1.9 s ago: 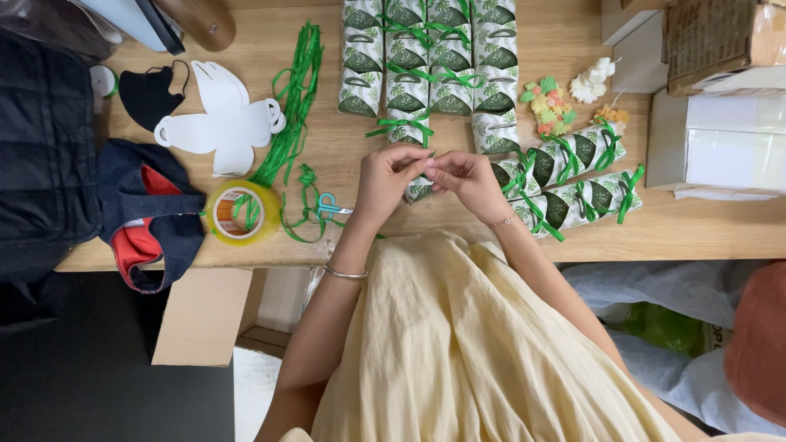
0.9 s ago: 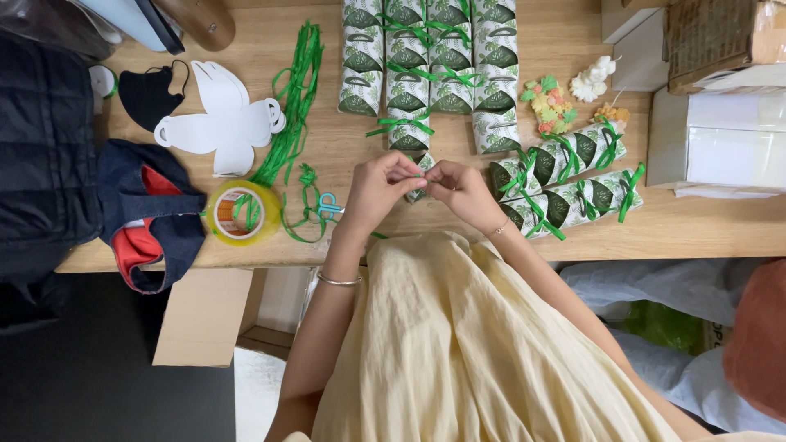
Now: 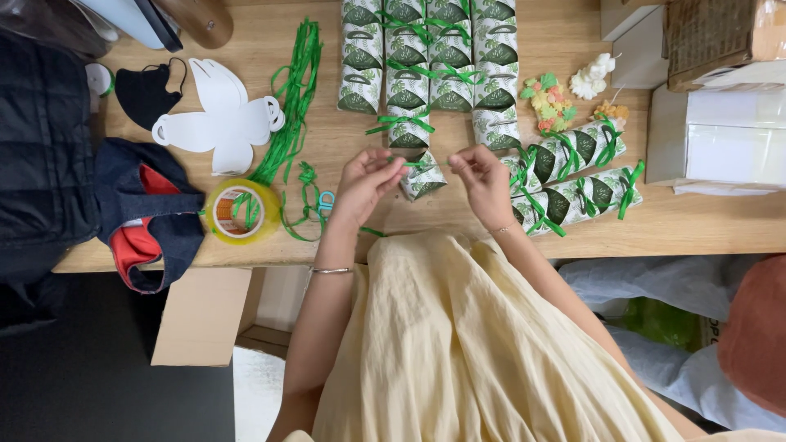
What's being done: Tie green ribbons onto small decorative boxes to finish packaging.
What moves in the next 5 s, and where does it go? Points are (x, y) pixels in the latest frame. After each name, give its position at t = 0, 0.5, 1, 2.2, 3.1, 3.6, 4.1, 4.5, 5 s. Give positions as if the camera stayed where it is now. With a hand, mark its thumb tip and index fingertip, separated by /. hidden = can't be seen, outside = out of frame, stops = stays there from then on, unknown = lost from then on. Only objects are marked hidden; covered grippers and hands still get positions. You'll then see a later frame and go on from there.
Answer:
green and white gift box: (422, 177) (430, 179) (430, 179) (437, 178) (435, 177) (434, 186) stops
green ribbon: (420, 166) (425, 174) (433, 181) (436, 179) (436, 174) (437, 173) (436, 177) stops
left hand: (396, 162)/(388, 155) (362, 175)/(353, 175) (390, 178)/(376, 155) (425, 180)/(418, 183) (428, 172)/(434, 169) (434, 179)/(430, 177) (437, 182)/(433, 175) (432, 176)/(426, 169) (431, 176)/(422, 168)
right hand: (446, 164)/(450, 164) (494, 163)/(504, 175) (491, 163)/(503, 154) (450, 193)/(453, 185) (451, 175)/(448, 179) (447, 173)/(441, 171) (444, 179)/(438, 171) (437, 182)/(444, 170) (436, 183)/(438, 173)

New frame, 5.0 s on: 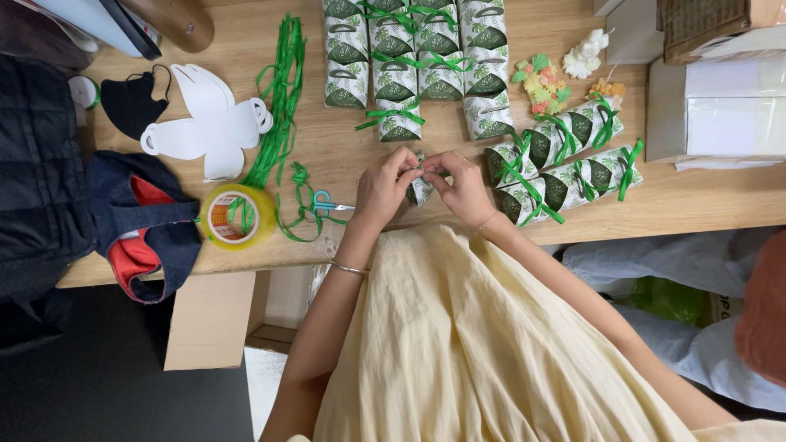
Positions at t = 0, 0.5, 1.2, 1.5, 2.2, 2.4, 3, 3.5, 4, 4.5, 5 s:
green and white gift box: (420, 183) (423, 183) (423, 179) (421, 178) (422, 178) (422, 176) (423, 176) (434, 164) (436, 119) stops
green ribbon: (421, 171) (424, 172) (426, 174) (426, 174) (431, 170) (425, 171) (424, 172) (436, 143) (435, 107) stops
left hand: (420, 170)/(412, 163) (424, 173)/(417, 170) (420, 175)/(425, 180) (421, 175)/(425, 178) (419, 171)/(412, 174) (408, 169)/(403, 175) (406, 174)/(400, 173) (365, 193)/(365, 193) (355, 207)/(352, 205) (259, 124)/(223, 111) (247, 123)/(239, 127)
right hand: (426, 177)/(428, 166) (431, 174)/(428, 172) (435, 185)/(435, 179) (433, 183)/(435, 175) (442, 176)/(444, 176) (446, 176)/(448, 171) (450, 172)/(454, 166) (441, 157)/(445, 148) (443, 113)/(445, 103) (427, 158)/(425, 142) (417, 174)/(412, 167)

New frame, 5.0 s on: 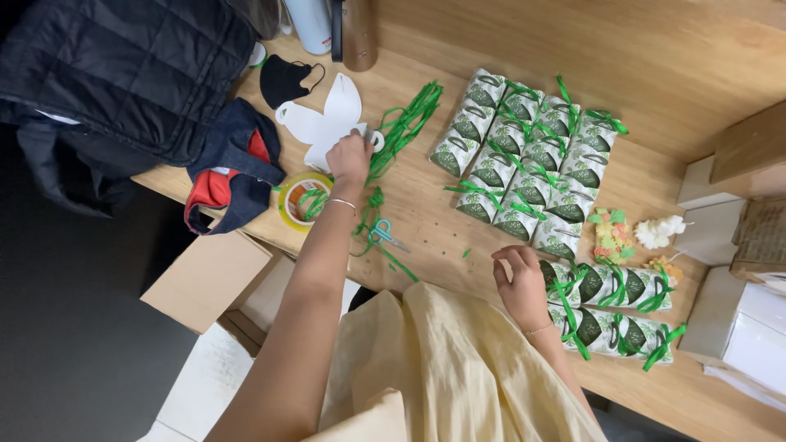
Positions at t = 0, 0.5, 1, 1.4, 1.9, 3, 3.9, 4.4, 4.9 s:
green and white gift box: (453, 155) (453, 155) (453, 155) (453, 155) (453, 155) (480, 257) (483, 253) (483, 253) (494, 273)
green ribbon: hidden hidden hidden hidden hidden hidden (449, 256) (516, 278) (493, 295)
flat white petal-shaped box template: (329, 128) (397, 139) (496, 253) (365, 130) (339, 128) stops
left hand: (366, 142)/(358, 141) (380, 160)/(371, 162) (475, 296)/(476, 287) (355, 170)/(351, 166) (389, 182)/(398, 139) (477, 270)/(476, 252) (439, 264)/(434, 258) (498, 289)/(493, 282) (489, 260)/(488, 257)
right hand: (497, 265)/(497, 258) (496, 257)/(498, 244) (520, 270)/(513, 260) (522, 267)/(516, 255) (524, 277)/(515, 270) (501, 281)/(494, 275) (489, 284)/(482, 279) (537, 266)/(523, 254) (496, 284)/(491, 284)

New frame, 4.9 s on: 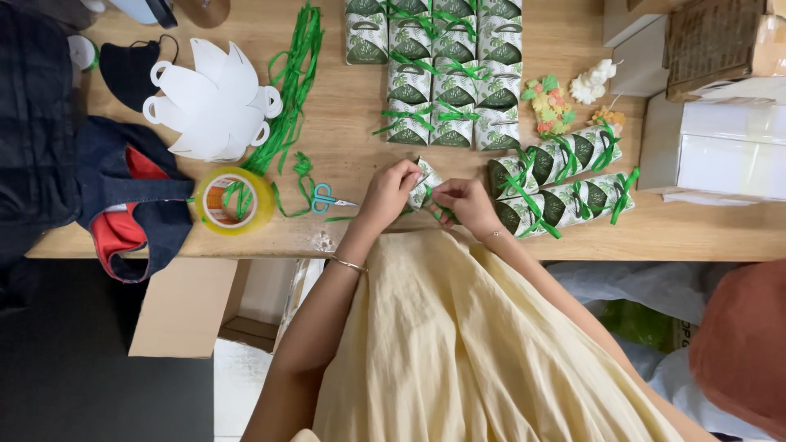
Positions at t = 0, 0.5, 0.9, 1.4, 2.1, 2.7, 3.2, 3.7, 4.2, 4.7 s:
green ribbon: (436, 206) (425, 197) (430, 202) (424, 184) (443, 176) (449, 157) (428, 174) (425, 177) (415, 174) (412, 168)
left hand: (418, 175)/(417, 172) (420, 193)/(424, 185) (418, 196)/(417, 188) (382, 166)/(383, 171) (416, 166)/(418, 150) (431, 166)/(430, 159) (427, 164)/(419, 158) (430, 182)/(422, 169) (408, 164)/(396, 157) (390, 158)/(379, 153)
right hand: (436, 195)/(432, 197) (431, 198)/(429, 199) (434, 191)/(427, 193) (456, 193)/(449, 184) (481, 183)/(465, 167) (448, 162)/(442, 167) (434, 185)/(441, 167) (438, 188)/(436, 186) (443, 174)/(446, 157) (460, 166)/(454, 171)

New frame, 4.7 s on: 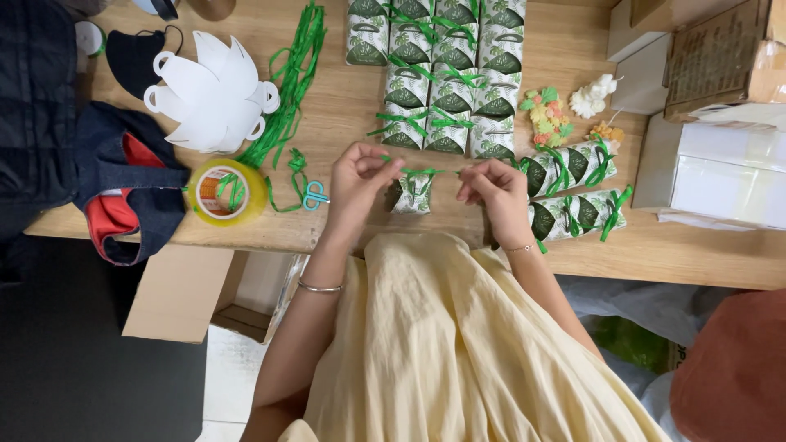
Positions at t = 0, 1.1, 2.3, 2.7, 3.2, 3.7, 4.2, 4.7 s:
green and white gift box: (411, 193) (417, 196) (419, 200) (422, 208) stops
green ribbon: (419, 173) (422, 193) (421, 199) (425, 191) (425, 183) (421, 185) (427, 188) (419, 196)
left hand: (398, 163)/(387, 157) (320, 186)/(310, 179) (387, 192)/(391, 202) (413, 184)/(420, 179) (419, 187)/(418, 181) (421, 192)/(413, 170) (424, 191)/(410, 183) (421, 195)/(411, 188)
right hand: (467, 174)/(461, 179) (537, 180)/(545, 190) (453, 204)/(461, 206) (448, 192)/(445, 191) (439, 188)/(431, 178) (432, 190)/(425, 183) (427, 197)/(433, 182) (426, 195)/(422, 192)

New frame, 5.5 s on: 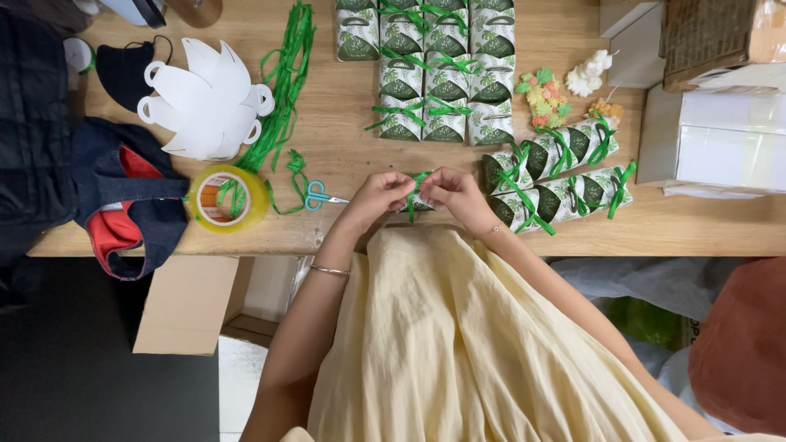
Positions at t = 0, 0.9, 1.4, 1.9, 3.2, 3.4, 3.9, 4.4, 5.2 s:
green and white gift box: (415, 196) (415, 195) (413, 198) (393, 193) (359, 98) stops
green and white gift box: (357, 37) (357, 37) (357, 37) (357, 37) (351, 25) (359, 33) outside (357, 201) (372, 195)
green ribbon: (414, 192) (416, 192) (418, 194) (399, 178) (358, 87) stops
left hand: (412, 184)/(414, 188) (389, 189)/(376, 186) (395, 194)/(380, 178) (383, 185)/(377, 177) (373, 49)/(377, 12) (363, 29)/(359, 37) (302, 8)/outside (348, 200)/(348, 194) (279, 165)/(264, 145)
right hand: (426, 187)/(425, 188) (459, 187)/(455, 192) (457, 184)/(453, 189) (466, 183)/(462, 184) (458, 181)/(454, 180) (460, 181)/(456, 181) (458, 183)/(454, 184) (412, 167)/(406, 164) (392, 206)/(391, 189)

